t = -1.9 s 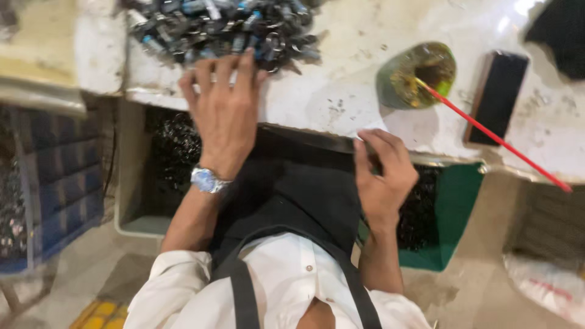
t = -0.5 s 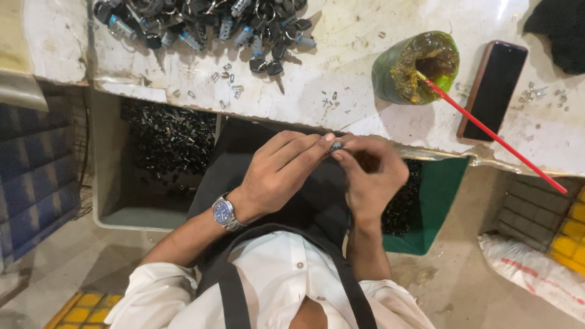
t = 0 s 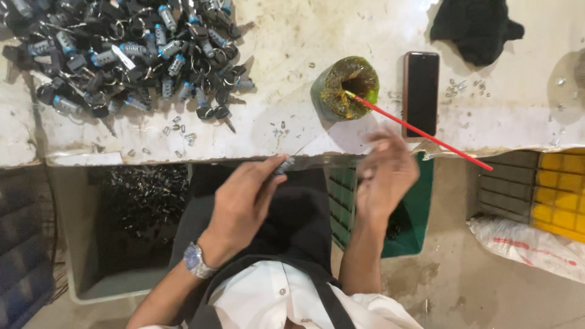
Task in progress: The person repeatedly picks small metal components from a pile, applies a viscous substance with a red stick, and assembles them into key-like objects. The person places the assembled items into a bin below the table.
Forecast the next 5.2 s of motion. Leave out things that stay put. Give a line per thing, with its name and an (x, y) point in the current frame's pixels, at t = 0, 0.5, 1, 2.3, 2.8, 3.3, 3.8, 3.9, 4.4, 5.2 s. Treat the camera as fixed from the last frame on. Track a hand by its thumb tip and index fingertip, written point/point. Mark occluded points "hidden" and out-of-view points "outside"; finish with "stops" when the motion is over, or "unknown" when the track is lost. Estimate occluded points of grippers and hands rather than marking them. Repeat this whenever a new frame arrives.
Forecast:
red grease brush: (420, 132) (380, 161) (418, 150) (403, 135) (403, 135) (403, 135) (377, 158) (367, 162) (415, 146) (391, 150)
lock cylinder with key: (284, 166) (271, 163) (228, 172) hidden hidden hidden hidden hidden hidden hidden
lock cylinder with key: hidden hidden hidden (255, 170) (273, 172) (270, 171) (273, 158) (275, 158) (200, 170) hidden
left hand: (281, 179)/(278, 151) (271, 174)/(261, 157) (229, 179)/(216, 166) (258, 177)/(246, 162) (269, 183)/(263, 170) (268, 178)/(260, 165) (274, 170)/(264, 152) (275, 171)/(266, 153) (206, 173)/(193, 163) (225, 122)/(223, 99)
right hand: (381, 144)/(381, 132) (393, 167)/(388, 159) (422, 154)/(420, 153) (298, 171)/(306, 166) (281, 172)/(288, 169) (355, 144)/(365, 137) (393, 160)/(387, 155) (381, 164)/(374, 159) (414, 142)/(415, 140) (286, 165)/(285, 154)

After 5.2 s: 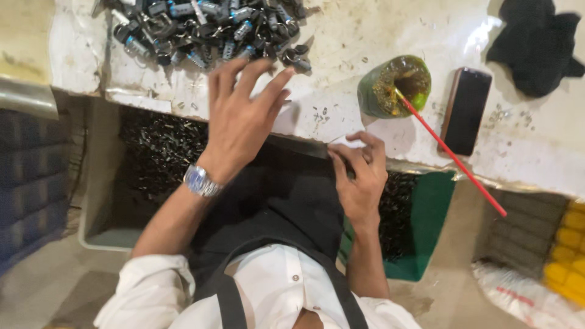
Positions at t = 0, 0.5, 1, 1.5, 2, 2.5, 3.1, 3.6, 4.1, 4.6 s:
red grease brush: (450, 153) (450, 153) (450, 153) (467, 159) (400, 169) (458, 148) stops
lock cylinder with key: hidden (325, 133) (336, 153) (324, 148) (324, 137) hidden hidden hidden hidden hidden
lock cylinder with key: hidden hidden hidden hidden hidden hidden (236, 77) (285, 125) (323, 159) (328, 158)
left hand: (282, 98)/(286, 75) (316, 138)/(319, 125) (327, 166)/(331, 144) (323, 160)/(320, 139) (324, 151)/(318, 131) (227, 141)/(218, 123) (240, 85)/(227, 73) (284, 135)/(291, 103) (316, 170)/(322, 145) (313, 169)/(324, 148)
right hand: (329, 153)/(332, 141) (343, 156)/(349, 150) (337, 157)/(352, 156) (468, 165)/(466, 160) (412, 177)/(411, 173) (426, 138)/(427, 135) (336, 148)/(352, 123) (331, 148)/(341, 123) (328, 162)/(337, 156) (329, 165)/(338, 160)

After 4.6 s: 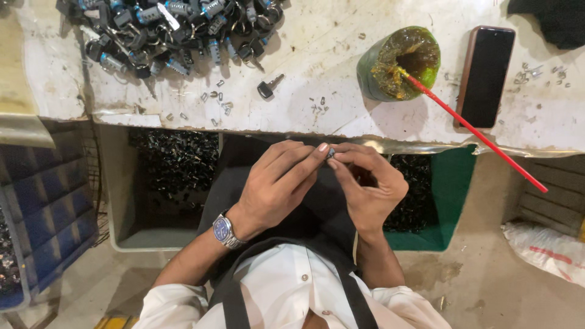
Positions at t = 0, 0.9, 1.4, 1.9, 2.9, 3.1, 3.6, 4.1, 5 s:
red grease brush: (473, 131) (473, 131) (473, 131) (473, 131) (500, 136) (490, 146) (455, 151) (466, 135) (466, 135)
lock cylinder with key: (330, 153) (331, 147) (337, 160) (327, 158) (319, 137) (319, 137) (319, 142) hidden hidden
left hand: (315, 167)/(324, 145) (323, 160)/(327, 135) (317, 157)/(330, 143) (322, 168)/(325, 144) (312, 148)/(312, 124) (318, 147)/(310, 127) (316, 153)/(310, 133) (265, 110)/(258, 88) (220, 55)/(233, 39)
right hand: (333, 159)/(342, 153) (341, 147)/(346, 142) (340, 154)/(338, 147) (335, 160)/(344, 158) (481, 125)/(484, 117) (494, 149)/(487, 141) (460, 150)/(461, 144) (410, 124)/(407, 127) (339, 120)/(344, 113)

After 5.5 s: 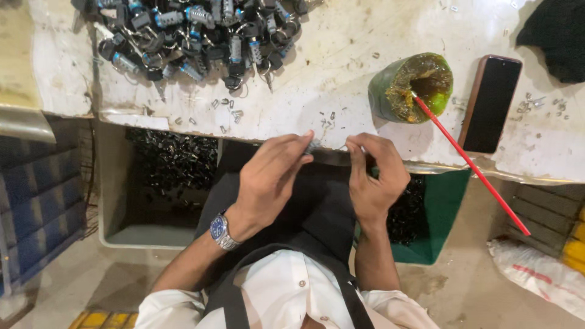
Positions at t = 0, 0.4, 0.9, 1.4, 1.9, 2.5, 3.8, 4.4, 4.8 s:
red grease brush: (470, 163) (470, 163) (470, 163) (469, 182) (477, 180) (477, 157) stops
lock cylinder with key: (313, 146) (328, 165) (323, 163) (330, 158) (325, 163) hidden hidden hidden hidden
left hand: (307, 160)/(306, 136) (326, 176)/(322, 155) (317, 175)/(320, 150) (328, 168)/(326, 148) (318, 175)/(315, 155) (252, 67)/(219, 53) (333, 186)/(331, 172) (334, 185)/(336, 174) (330, 180)/(333, 163)
right hand: (350, 140)/(356, 137) (337, 162)/(346, 160) (438, 158)/(447, 150) (484, 194)/(491, 186) (488, 185)/(495, 182) (346, 157)/(356, 142) (345, 174)/(358, 171) (346, 175)/(358, 172) (453, 155)/(473, 144)

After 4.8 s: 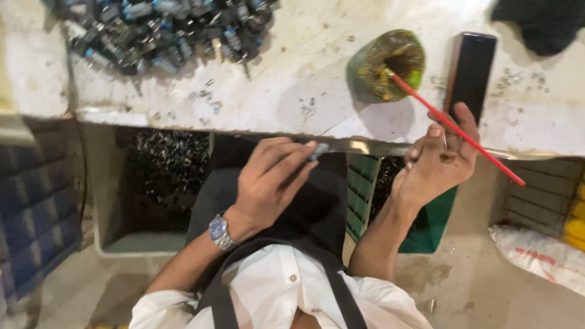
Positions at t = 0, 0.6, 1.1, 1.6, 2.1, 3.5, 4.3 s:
red grease brush: (456, 129) (397, 150) (453, 120) (432, 139) (432, 139) (406, 152) (405, 153)
lock cylinder with key: (318, 151) (306, 138) (181, 139) hidden hidden hidden hidden
lock cylinder with key: hidden hidden hidden hidden (304, 145) (303, 138) (292, 143)
left hand: (312, 163)/(312, 144) (302, 151)/(297, 132) (200, 156)/(190, 136) (210, 43)/(227, 21) (300, 157)/(294, 136) (299, 149)/(294, 130) (292, 153)/(284, 134)
right hand: (434, 131)/(452, 118) (414, 156)/(407, 151) (437, 112)/(433, 108) (315, 128)/(326, 99) (334, 154)/(339, 148) (424, 158)/(422, 153) (418, 157)/(417, 152)

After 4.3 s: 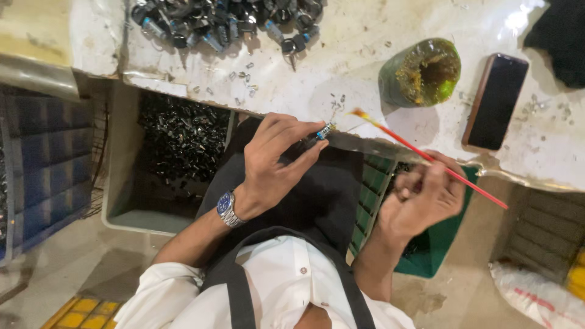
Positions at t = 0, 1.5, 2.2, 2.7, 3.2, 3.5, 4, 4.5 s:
red grease brush: (430, 159) (486, 139) (486, 139) (486, 139) (498, 149) (450, 154) (491, 162) (495, 132)
lock cylinder with key: hidden (274, 100) (337, 143) (344, 144) (340, 136) (336, 126) (325, 128) hidden
left hand: (320, 143)/(318, 122) (280, 114)/(276, 97) (330, 155)/(332, 132) (331, 159)/(339, 135) (332, 149)/(339, 126) (331, 138)/(328, 117) (314, 141)/(312, 121) (264, 62)/(275, 49)
right hand: (441, 165)/(440, 161) (352, 120)/(355, 112) (345, 147)/(355, 142) (343, 151)/(358, 146) (490, 144)/(491, 136) (471, 169)/(463, 161) (495, 170)/(497, 164) (380, 136)/(384, 130)

